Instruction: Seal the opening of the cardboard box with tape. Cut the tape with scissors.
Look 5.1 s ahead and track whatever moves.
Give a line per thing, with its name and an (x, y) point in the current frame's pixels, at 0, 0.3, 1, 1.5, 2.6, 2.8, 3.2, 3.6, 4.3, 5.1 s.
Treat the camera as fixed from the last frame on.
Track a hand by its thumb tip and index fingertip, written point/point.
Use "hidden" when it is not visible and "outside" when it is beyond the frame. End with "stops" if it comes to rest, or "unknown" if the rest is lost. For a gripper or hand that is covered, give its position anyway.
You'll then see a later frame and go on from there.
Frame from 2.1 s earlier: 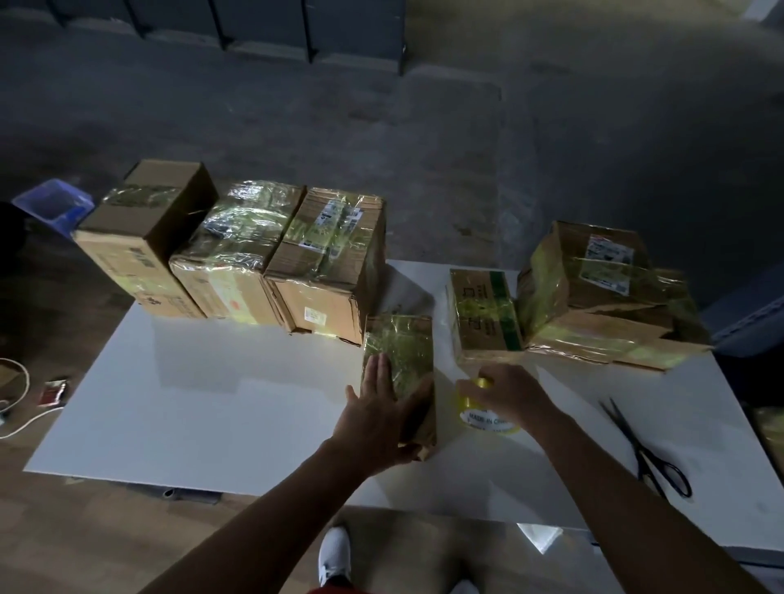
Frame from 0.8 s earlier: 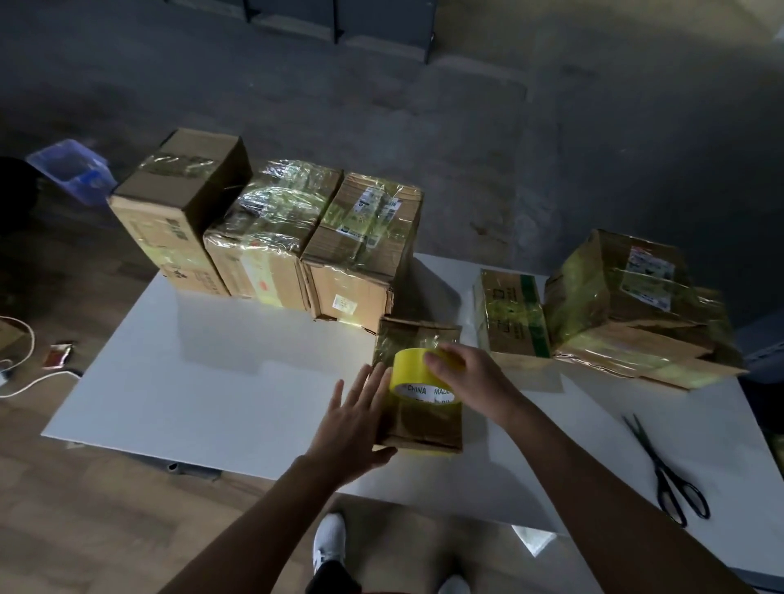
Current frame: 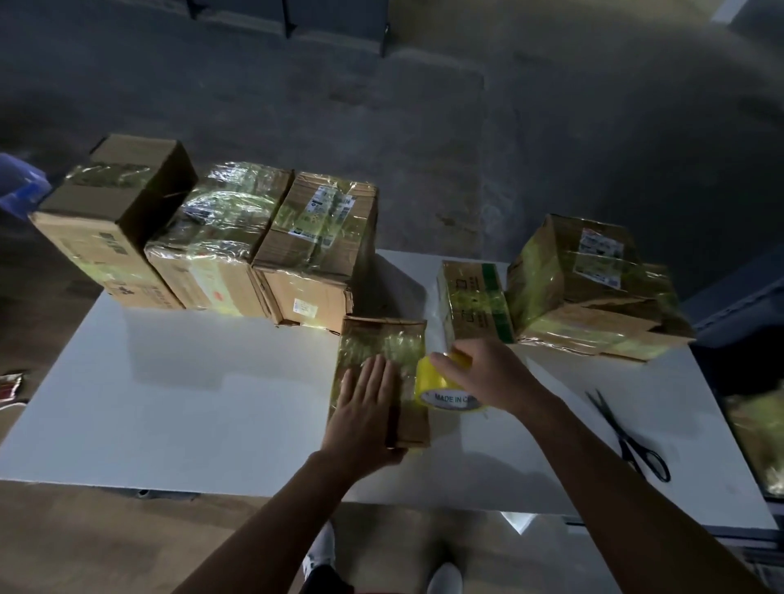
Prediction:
small taped cardboard box: (382, 380) (382, 380) (384, 377) (383, 380) (383, 380) (383, 380) (381, 379) (388, 380) (413, 368) (418, 367)
yellow tape roll: (446, 383) (464, 397) (452, 412) (446, 418) (446, 418) (446, 418) (446, 418) (446, 418) (446, 418) (428, 450)
black-handled scissors: (626, 440) (626, 440) (626, 440) (626, 440) (579, 446) (558, 440) (485, 399) (463, 373) (468, 391) (488, 408)
left hand: (411, 445)/(391, 360) (409, 451)/(397, 370) (402, 446)/(410, 378) (517, 427)/(517, 384) (588, 446)/(586, 431) (545, 424)/(546, 413) (444, 420)/(417, 377) (421, 434)/(420, 386) (390, 418)/(428, 381) (425, 443)/(396, 420)
right hand: (432, 358)/(462, 375) (444, 370)/(482, 388) (445, 384)/(461, 409) (516, 395)/(512, 405) (586, 459)/(594, 458) (561, 452)/(558, 458) (487, 411)/(479, 396) (472, 399)/(464, 383) (466, 413)/(464, 391) (495, 427)/(481, 412)

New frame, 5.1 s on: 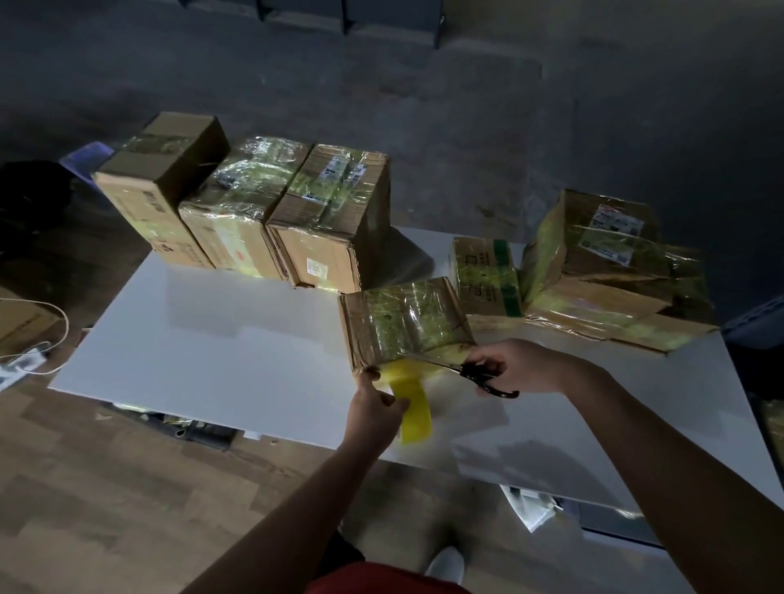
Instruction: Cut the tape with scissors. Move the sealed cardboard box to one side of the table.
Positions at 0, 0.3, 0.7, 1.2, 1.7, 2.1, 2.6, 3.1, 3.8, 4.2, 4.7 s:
small taped cardboard box: (405, 328) (405, 328) (405, 328) (405, 328) (405, 328) (405, 328) (405, 328) (405, 328) (405, 328) (405, 328) (394, 313)
yellow tape roll: (413, 410) (412, 413) (410, 413) (408, 412) (408, 411) (407, 412) (422, 423) (527, 419) (525, 405) stops
black-handled scissors: (469, 371) (485, 372) (465, 369) (450, 368) (452, 367) (452, 366) (480, 372) (567, 420) (546, 377) (568, 408) (568, 408)
left hand: (406, 399)/(382, 377) (403, 404)/(381, 375) (400, 406)/(379, 376) (401, 409)/(379, 376) (400, 410)/(379, 375) (400, 411)/(379, 374) (419, 412)/(402, 391) (523, 400)/(521, 400) (490, 389)/(489, 381) (425, 339)/(423, 334) (410, 364)/(410, 332)
right hand: (474, 390)/(461, 374) (486, 393)/(477, 377) (468, 385)/(468, 382) (453, 384)/(447, 376) (457, 385)/(449, 371) (460, 386)/(452, 370) (481, 394)/(472, 378) (580, 440)/(585, 430) (563, 389)/(560, 385) (470, 331)/(467, 319) (427, 351)/(433, 330)

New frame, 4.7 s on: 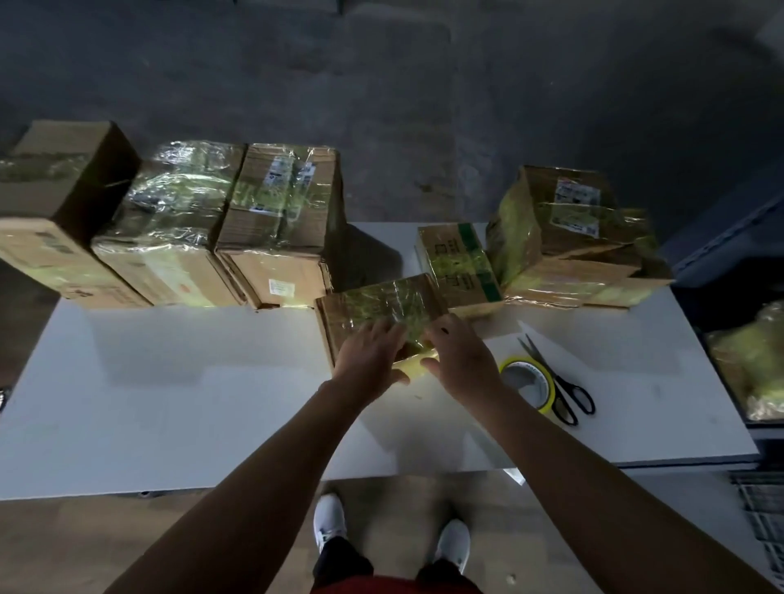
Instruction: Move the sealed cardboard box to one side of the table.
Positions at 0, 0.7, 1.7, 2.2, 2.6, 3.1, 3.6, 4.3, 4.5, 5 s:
small taped cardboard box: (382, 325) (391, 379) (390, 374) (398, 351) (395, 331) (401, 305) (400, 278) (396, 248) stops
left hand: (410, 374)/(403, 341) (381, 387)/(343, 401) (378, 377)/(369, 404) (368, 351)/(385, 378) (338, 321)/(372, 324) (363, 293)/(369, 304) (382, 272)/(364, 270) (422, 284)/(391, 241) (394, 284)/(386, 234) (336, 230)/(346, 228)
right hand: (425, 358)/(426, 335) (413, 343)/(409, 329) (419, 359)/(424, 388) (441, 343)/(422, 361) (446, 330)/(422, 342) (433, 284)/(415, 306) (432, 264)/(436, 287) (447, 271)/(452, 248) (446, 254)/(439, 240) (402, 228)/(401, 216)

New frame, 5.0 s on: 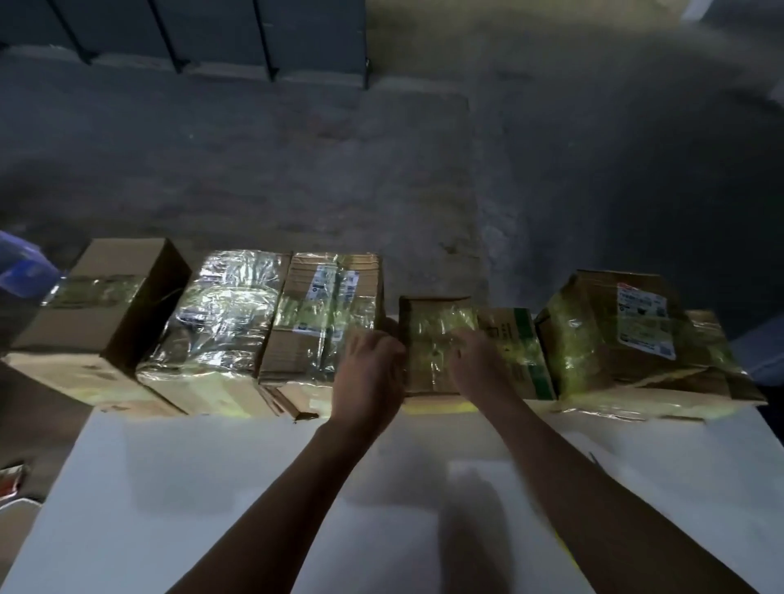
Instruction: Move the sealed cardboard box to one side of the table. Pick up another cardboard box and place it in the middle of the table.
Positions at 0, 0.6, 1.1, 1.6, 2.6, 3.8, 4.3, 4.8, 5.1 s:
cardboard box with white shipping label: (323, 331) (345, 347) (369, 449) (378, 528) (358, 495) (372, 502) (349, 513) (343, 514) (331, 512)
left hand: (390, 358)/(400, 355) (299, 369)/(299, 361) (353, 494)/(300, 465) (366, 576)/(290, 542) (282, 522)/(288, 492) (303, 512)/(274, 472) (322, 527)/(314, 524) (301, 523)/(305, 520) (277, 532)/(302, 533)
right hand: (455, 344)/(452, 327) (364, 365)/(365, 376) (377, 479)/(422, 443) (398, 568)/(436, 520) (391, 533)/(431, 497) (394, 488)/(428, 455) (372, 496)/(398, 456) (375, 492)/(385, 511) (394, 479)/(389, 500)

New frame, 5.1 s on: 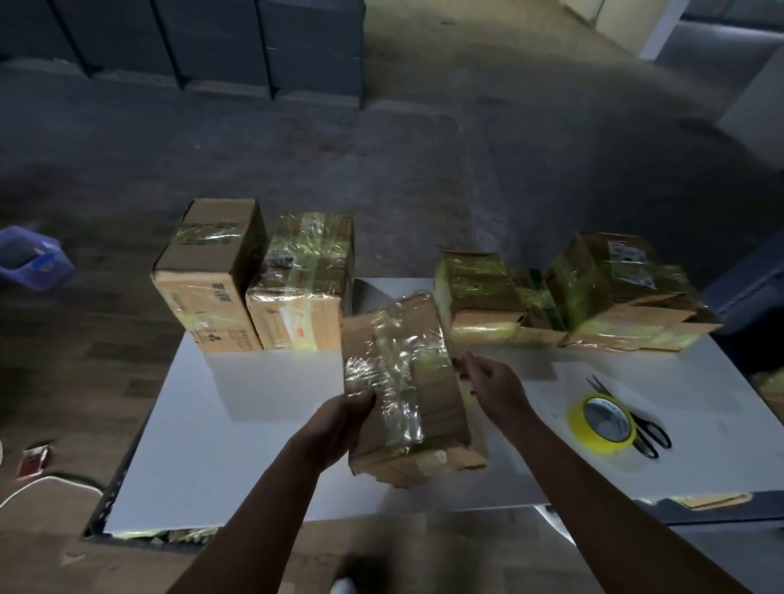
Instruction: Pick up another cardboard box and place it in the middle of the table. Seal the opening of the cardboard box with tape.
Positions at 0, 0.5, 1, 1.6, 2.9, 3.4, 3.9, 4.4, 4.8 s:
yellow tape roll: (603, 424) (603, 424) (603, 424) (603, 424) (604, 423) (560, 371) (498, 342) (456, 328) (427, 317)
left hand: (376, 397)/(391, 402) (348, 366)/(357, 379) (388, 401)/(378, 376) (390, 400)/(392, 384) (590, 410)/(590, 415) (541, 387)/(532, 380) (480, 322)/(495, 345) (443, 332)/(450, 336) (407, 320)/(400, 326)
right hand: (462, 356)/(456, 377) (434, 391)/(450, 380) (423, 399)/(449, 382) (424, 400)/(451, 382) (629, 425)/(616, 426) (582, 387)/(569, 385) (520, 344)/(505, 344) (475, 324)/(469, 325) (460, 332)/(444, 325)

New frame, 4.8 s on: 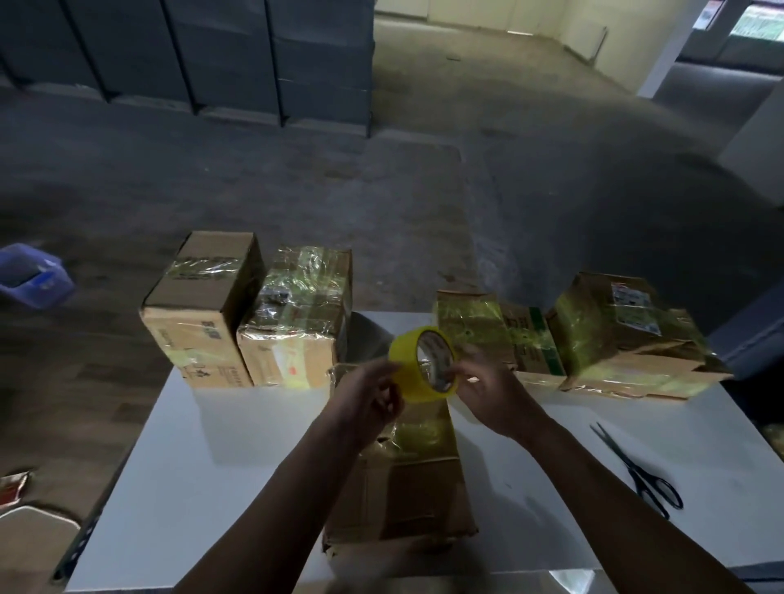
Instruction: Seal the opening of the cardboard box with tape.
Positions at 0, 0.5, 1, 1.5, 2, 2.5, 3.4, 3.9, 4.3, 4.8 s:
yellow tape roll: (423, 365) (402, 385) (399, 392) (399, 405) (387, 424) (388, 433) (389, 434) (427, 428) (441, 430) (499, 423)
left hand: (401, 369)/(394, 375) (369, 357)/(369, 353) (363, 379)/(370, 381) (329, 395)/(337, 407) (318, 404)/(321, 425) (306, 425)/(307, 447) (320, 424)/(323, 446) (349, 420)/(327, 421) (411, 472)/(389, 426) (421, 471)/(390, 421)
right hand: (458, 381)/(441, 373) (415, 387)/(409, 380) (409, 366)/(404, 374) (380, 371)/(397, 388) (379, 383)/(390, 404) (360, 399)/(400, 410) (371, 393)/(403, 414) (405, 402)/(441, 417) (413, 396)/(447, 415) (467, 393)/(500, 411)

